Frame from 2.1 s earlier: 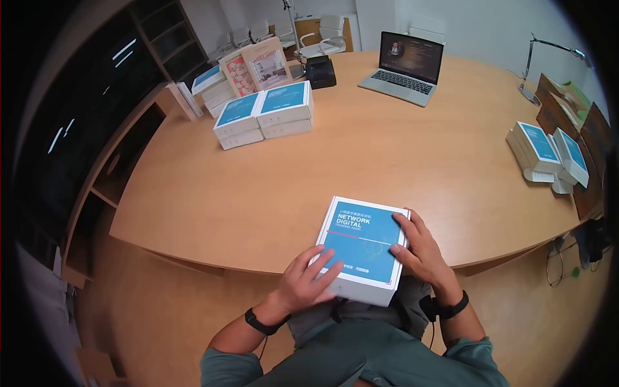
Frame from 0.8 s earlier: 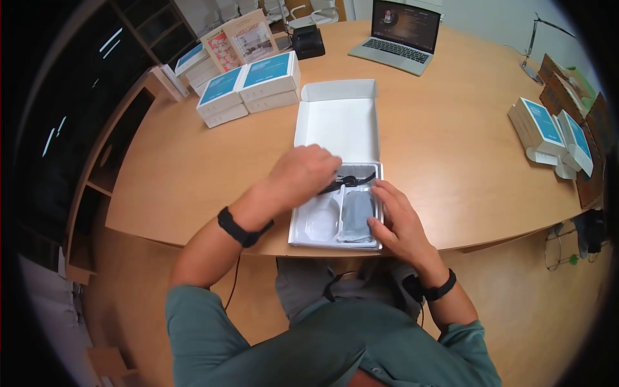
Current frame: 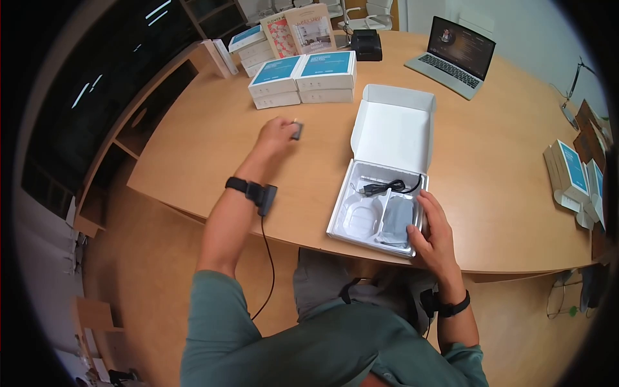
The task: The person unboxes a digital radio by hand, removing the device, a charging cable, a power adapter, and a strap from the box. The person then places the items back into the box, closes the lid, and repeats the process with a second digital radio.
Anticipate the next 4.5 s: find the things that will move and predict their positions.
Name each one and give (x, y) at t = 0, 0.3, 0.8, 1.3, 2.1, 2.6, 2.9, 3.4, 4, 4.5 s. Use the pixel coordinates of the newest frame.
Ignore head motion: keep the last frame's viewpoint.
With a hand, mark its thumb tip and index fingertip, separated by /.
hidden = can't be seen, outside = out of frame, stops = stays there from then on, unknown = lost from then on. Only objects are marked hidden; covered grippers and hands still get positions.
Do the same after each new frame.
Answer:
black power adapter: (296, 131) (286, 148) (292, 139) stops
bundled black charging cable: (384, 187) (384, 187) (384, 187) (390, 186) (282, 122) (270, 136) (263, 144) stops
black wrist strap: (411, 189) (411, 189) (411, 189) (411, 189) (411, 189) (411, 189) (409, 190) (327, 110) (336, 141) (336, 141)
white label strip: (372, 180) (372, 180) (372, 180) (372, 180) (372, 180) (372, 180) (372, 180) (372, 180) (372, 180) (401, 178)
left hand: (297, 127)/(297, 129) (286, 141)/(284, 147) (296, 136)/(286, 128) (378, 192)/(374, 182) (281, 129)/(276, 134) (314, 137)/(312, 136) (372, 191)/(373, 189) (307, 129)/(304, 137) (357, 160)/(357, 155) (379, 182)/(379, 179)

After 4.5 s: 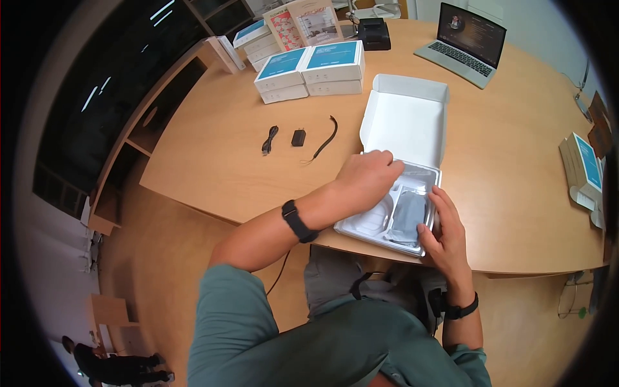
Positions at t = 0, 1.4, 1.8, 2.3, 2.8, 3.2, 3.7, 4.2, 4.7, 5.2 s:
white and blue cardboard box: (393, 190) (396, 187) (393, 186) (392, 187) (393, 187) (391, 190) (391, 186) (388, 200) (390, 208) (383, 204)
white label strip: (410, 174) (278, 140) stops
radio in plastic sleeve: (407, 217) (418, 218) (411, 203) (240, 172) (230, 177) stops
left hand: (388, 177)/(388, 174) (411, 227)/(416, 199) (414, 221)/(416, 176) (242, 165)/(242, 154) (224, 160)/(218, 150) (367, 134)/(366, 132) (359, 140)/(360, 132) (363, 178)/(364, 156) (350, 215)/(353, 177) (350, 217)/(351, 173)
right hand: (423, 227)/(431, 194) (404, 255)/(430, 200) (406, 255)/(433, 199) (405, 255)/(424, 206) (405, 256)/(424, 211) (409, 258)/(425, 212) (409, 256)/(428, 208) (409, 258)/(435, 203) (420, 248)/(442, 203) (419, 252)/(451, 197)

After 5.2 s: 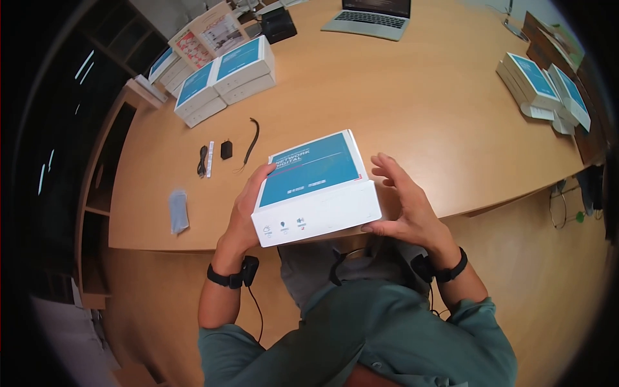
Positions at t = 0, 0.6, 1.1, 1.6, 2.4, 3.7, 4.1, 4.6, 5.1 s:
white and blue cardboard box: (314, 186) (315, 190) (316, 192) (319, 196) (317, 194) (340, 188) (351, 184) (342, 182) (305, 167)
left hand: (290, 209)/(275, 166) (283, 207)/(274, 168) (262, 221)/(263, 191) (288, 257)/(274, 224) (290, 228)/(276, 208) (355, 167)/(380, 152) (353, 168)/(376, 155) (334, 181)/(362, 143) (241, 139)/(249, 135)
right hand: (369, 221)/(381, 155) (376, 219)/(365, 177) (375, 220)/(364, 183) (376, 217)/(369, 189) (370, 222)/(366, 209) (366, 207)/(371, 158) (363, 203)/(370, 152) (362, 192)/(367, 137) (366, 193)/(370, 134)

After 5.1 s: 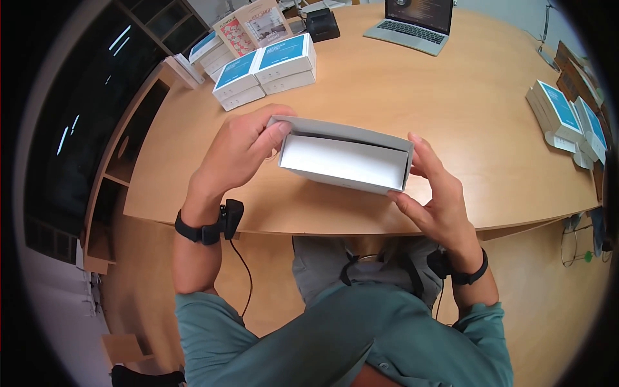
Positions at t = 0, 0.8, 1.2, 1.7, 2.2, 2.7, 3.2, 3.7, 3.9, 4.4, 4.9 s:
white and blue cardboard box: (342, 158) (355, 159) (355, 160) (369, 176) (359, 159) (370, 188) (495, 163) (534, 149) (535, 149) (520, 146) (520, 146)
left hand: (287, 123)/(293, 122) (294, 128)/(300, 122) (294, 128)/(306, 115) (391, 151)/(422, 132) (295, 128)/(297, 101) (321, 222)/(319, 169) (391, 245)/(403, 215) (360, 213)/(367, 188) (296, 129)/(293, 106) (287, 77)/(287, 53) (291, 72)/(289, 53)
right hand: (394, 191)/(406, 136) (403, 183)/(416, 116) (399, 184)/(412, 117) (396, 179)/(412, 115) (407, 174)/(411, 135) (419, 227)/(421, 179) (523, 191)/(523, 170) (525, 175)/(528, 164) (529, 175)/(534, 165) (493, 184)/(504, 163) (500, 183)/(510, 161)

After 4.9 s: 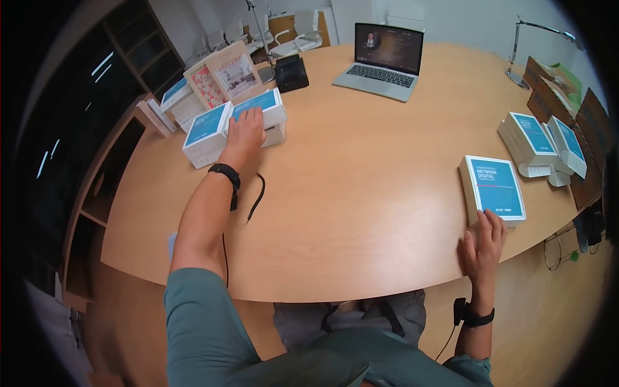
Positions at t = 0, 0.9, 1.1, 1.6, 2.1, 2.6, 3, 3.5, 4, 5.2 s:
white and blue cardboard box: (258, 109) (293, 131) (325, 202) (331, 233) (331, 245) (330, 221) (326, 227) stops
black power adapter: hidden hidden hidden hidden hidden (341, 208) (349, 206) (353, 206) (324, 186) (242, 198)
black wrist strap: hidden hidden hidden hidden hidden (299, 259) (299, 259) (299, 259) (299, 259) (336, 212)
left hand: (259, 132)/(257, 112) (274, 154)/(283, 136) (299, 229)/(311, 208) (319, 279)/(326, 251) (292, 246)/(296, 235) (295, 158)/(291, 142) (347, 207)/(340, 197) (345, 207)/(350, 201) (319, 190)/(324, 172) (312, 210)/(311, 210)
right hand: (473, 234)/(482, 212) (479, 234)/(490, 216) (446, 255)/(455, 234) (363, 279)/(370, 242) (365, 287)/(374, 243) (368, 278)/(368, 255) (369, 273)/(366, 257) unknown

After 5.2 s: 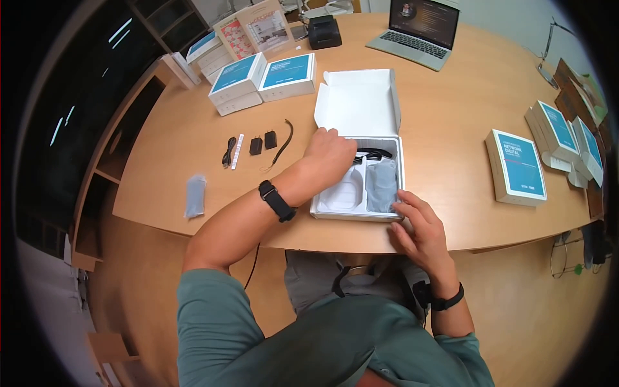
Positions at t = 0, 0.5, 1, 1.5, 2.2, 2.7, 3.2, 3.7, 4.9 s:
black wrist strap: (372, 151) (336, 115) (261, 120) (284, 136) stops
bundled black charging cable: (368, 158) (368, 158) (368, 158) (362, 159) (212, 146) (214, 157) stops
white label strip: hidden (345, 158) (345, 158) (345, 158) (345, 158) (345, 158) (291, 111) (240, 150) (240, 150)
radio in plastic sleeve: (381, 186) (381, 186) (381, 186) (381, 186) (381, 186) (381, 186) (381, 186) (381, 186) (232, 185)
left hand: (341, 155)/(341, 156) (306, 127)/(304, 129) (248, 134)/(248, 139) (343, 159)/(344, 158) (215, 152)/(209, 154) (327, 152)/(331, 149) (288, 126)/(285, 132) (310, 163)/(312, 152) (231, 173)/(234, 159)

